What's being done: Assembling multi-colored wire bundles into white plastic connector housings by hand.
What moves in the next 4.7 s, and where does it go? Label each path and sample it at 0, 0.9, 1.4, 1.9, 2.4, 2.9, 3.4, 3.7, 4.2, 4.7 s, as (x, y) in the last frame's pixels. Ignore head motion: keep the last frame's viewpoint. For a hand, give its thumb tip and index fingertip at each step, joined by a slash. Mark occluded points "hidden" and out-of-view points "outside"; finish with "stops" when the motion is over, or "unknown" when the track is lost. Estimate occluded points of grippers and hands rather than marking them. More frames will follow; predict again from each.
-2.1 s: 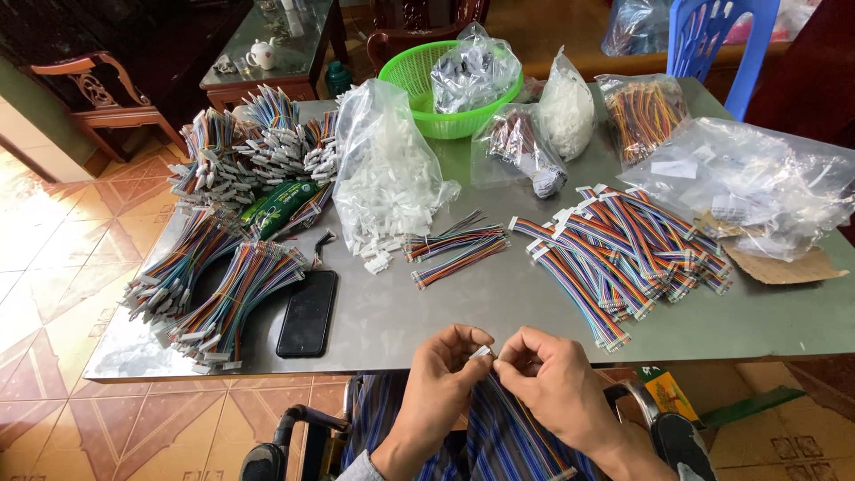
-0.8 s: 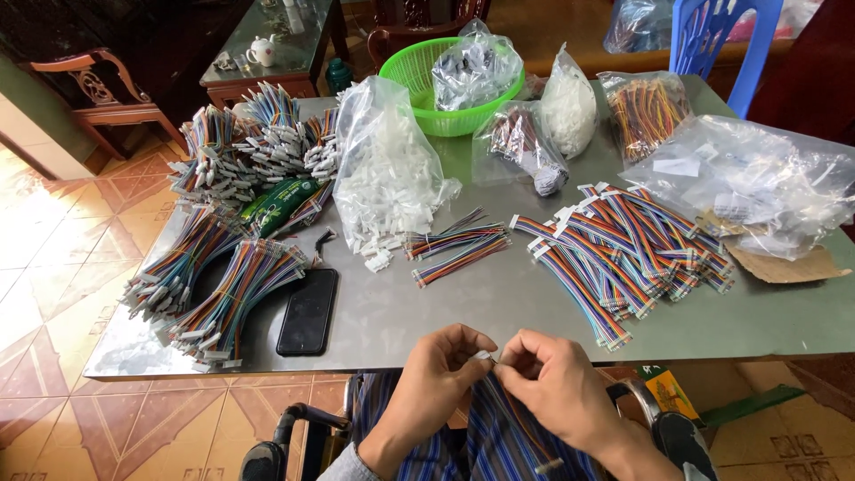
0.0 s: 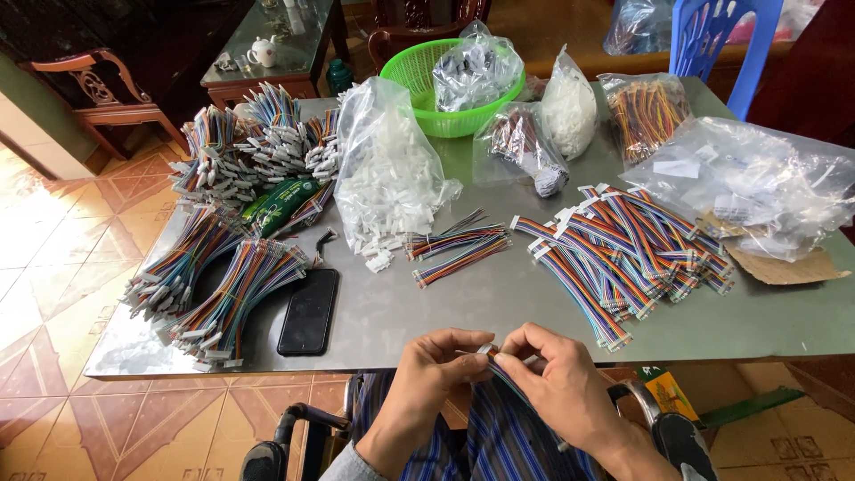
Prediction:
rainbow ribbon cable: (518, 390) (504, 373) (501, 368) (501, 367) (532, 399) (518, 411) (518, 413) (515, 416) (527, 413) (500, 361)
right hand: (496, 358)/(507, 368) (495, 355)/(501, 367) (498, 355)/(503, 366) (495, 346)/(496, 361) (497, 349)/(499, 361) (494, 351)/(499, 372) (492, 361)/(504, 375) (493, 362)/(501, 379) (489, 369)/(499, 382) (490, 365)/(487, 361)

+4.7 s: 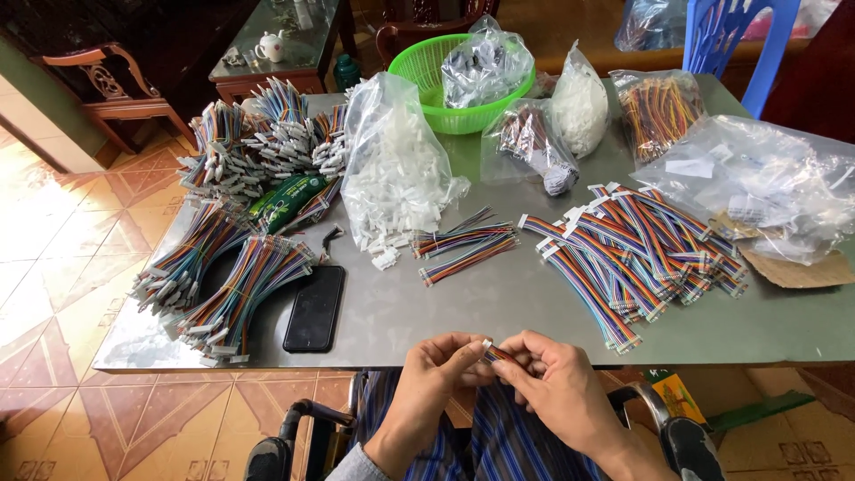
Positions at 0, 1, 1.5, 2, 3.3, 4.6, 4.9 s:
rainbow ribbon cable: (505, 361) (580, 279) hidden hidden hidden hidden hidden
rainbow ribbon cable: hidden hidden (500, 244) (506, 289) (537, 329) (527, 355) (525, 366)
left hand: (484, 342)/(493, 345) (432, 280)/(435, 256) (469, 289)/(466, 280) (501, 339)/(481, 302) (506, 374)/(484, 320) (492, 329)/(487, 339) (491, 329)/(485, 327)
right hand: (494, 365)/(492, 361) (569, 277)/(570, 303) (552, 297)/(557, 295) (502, 337)/(498, 341) (517, 324)/(519, 321) (494, 344)/(502, 366) (495, 338)/(498, 346)

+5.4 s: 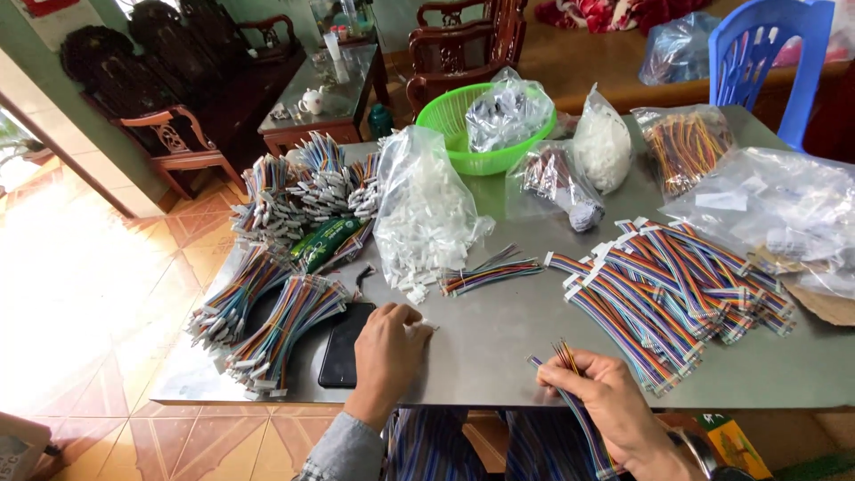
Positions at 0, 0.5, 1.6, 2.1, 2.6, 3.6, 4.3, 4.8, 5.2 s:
rainbow ribbon cable: (577, 408) (567, 381) (559, 386) (577, 422) (559, 391) (545, 383) (536, 384) (562, 398) (526, 364)
white connector housing: (427, 327) hidden (516, 373) (520, 380) (518, 379) (520, 370) (518, 368) (554, 331) (504, 295)
left hand: (425, 325)/(418, 328) (464, 347)/(468, 344) (513, 366)/(520, 358) (518, 384)/(524, 366) (516, 380)/(523, 367) (517, 369)/(521, 381) (512, 364)/(508, 395) (582, 466)/(544, 465) (536, 417)/(530, 435)
right hand: (544, 374)/(544, 380) (537, 376)/(558, 396) (533, 383)/(557, 406) (536, 391)/(535, 405) (531, 390)/(535, 403) (525, 385)/(523, 399) (523, 384)/(525, 401) (555, 346)/(551, 354) (521, 407)/(521, 409)

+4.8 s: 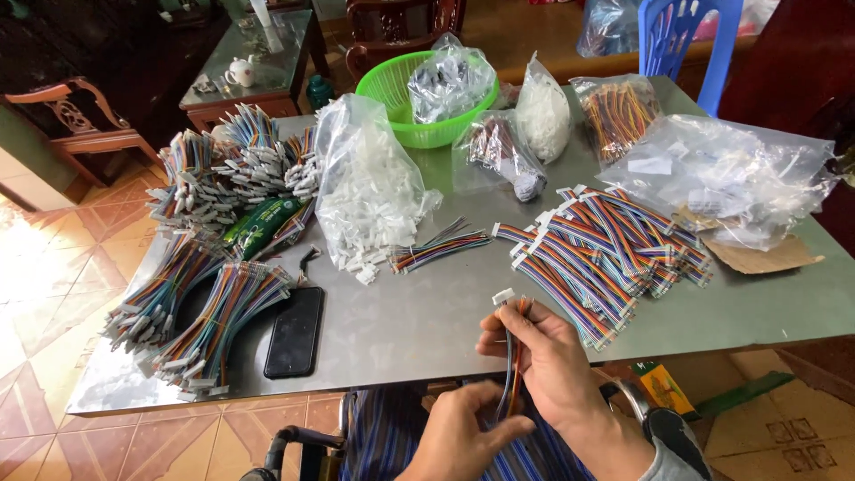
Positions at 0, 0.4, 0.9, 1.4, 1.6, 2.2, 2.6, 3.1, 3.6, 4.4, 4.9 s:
rainbow ribbon cable: (513, 361) (479, 331) (489, 349) (494, 381) (485, 399) (499, 418) (518, 399) (515, 410) (518, 411) (516, 403) (491, 367)
white connector housing: (504, 297) (454, 266) (476, 285) (469, 314) (450, 336) (455, 347) (458, 353) (465, 348) stops
left hand: (534, 422)/(499, 426) (490, 381)/(485, 400) (503, 409)/(488, 423) (493, 400)/(461, 367) (477, 356)/(462, 332) (476, 348)/(463, 363) (461, 352)/(467, 345) (458, 346)/(464, 341) (463, 348)/(469, 342) (476, 359)/(474, 342) (473, 354)/(471, 342)
right hand: (505, 311)/(501, 319) (475, 373)/(475, 376) (491, 344)/(492, 348) (494, 340)/(497, 350) (476, 357)/(488, 370) (474, 364)/(483, 380) (488, 348)/(487, 358) (484, 356)/(480, 367) (485, 356)/(484, 368) (492, 356)/(496, 373) (483, 359)/(485, 370)

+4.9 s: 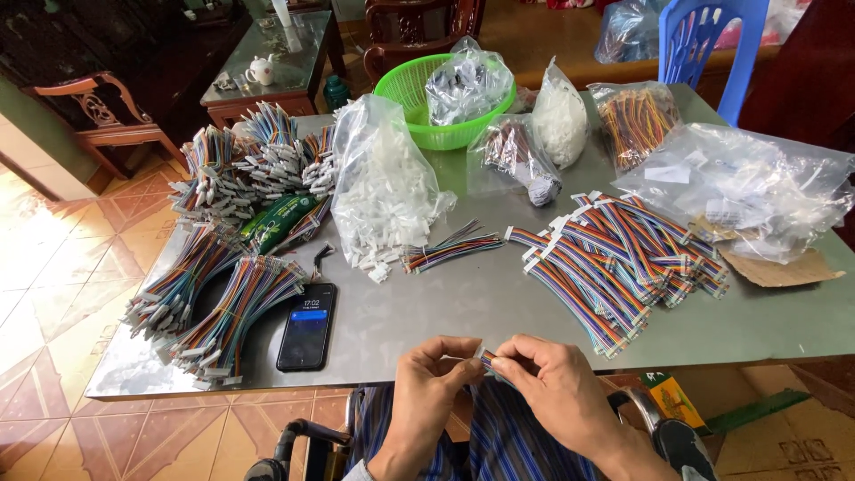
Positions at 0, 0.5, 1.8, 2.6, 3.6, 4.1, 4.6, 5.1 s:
rainbow ribbon cable: (500, 371) (497, 367) (531, 347) (578, 272) hidden hidden hidden hidden
rainbow ribbon cable: hidden hidden hidden (447, 259) (488, 305) (501, 317) (511, 329) (521, 332)
white connector housing: (480, 351) (482, 353) (485, 300) (549, 236) hidden hidden hidden hidden
left hand: (482, 358)/(481, 346) (485, 360)/(483, 348) (413, 265)/(414, 237) (443, 298)/(440, 306) (491, 349)/(487, 369) (487, 359)/(484, 378) (491, 369)/(485, 389) (488, 378)/(487, 394)
right hand: (492, 363)/(493, 375) (492, 358)/(501, 374) (521, 336)/(530, 353) (569, 266)/(578, 251) (490, 349)/(493, 358) (484, 356)/(480, 351) (485, 358)/(486, 364) (498, 339)/(504, 337)

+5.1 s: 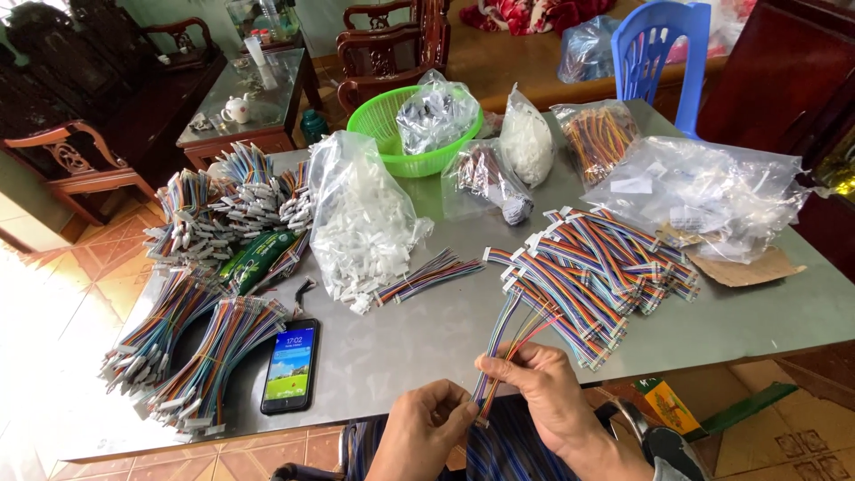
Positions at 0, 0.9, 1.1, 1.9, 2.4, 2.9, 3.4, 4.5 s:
rainbow ribbon cable: (502, 354) (502, 402) (483, 424) (492, 418) (498, 419) (481, 373) (518, 392) (505, 378)
left hand: (474, 404)/(474, 421) (461, 400)/(462, 388) (477, 373)/(470, 385) (471, 367)/(468, 381) (472, 371)/(464, 384) (457, 357)/(453, 375) (361, 324)/(365, 323) (455, 357)/(462, 348)
right hand: (481, 363)/(486, 360) (481, 367)/(491, 373) (459, 393)/(458, 398) (463, 401)/(475, 409) (467, 397)/(490, 412) (462, 375)/(470, 394) (483, 359)/(483, 370) (480, 372)/(492, 391)

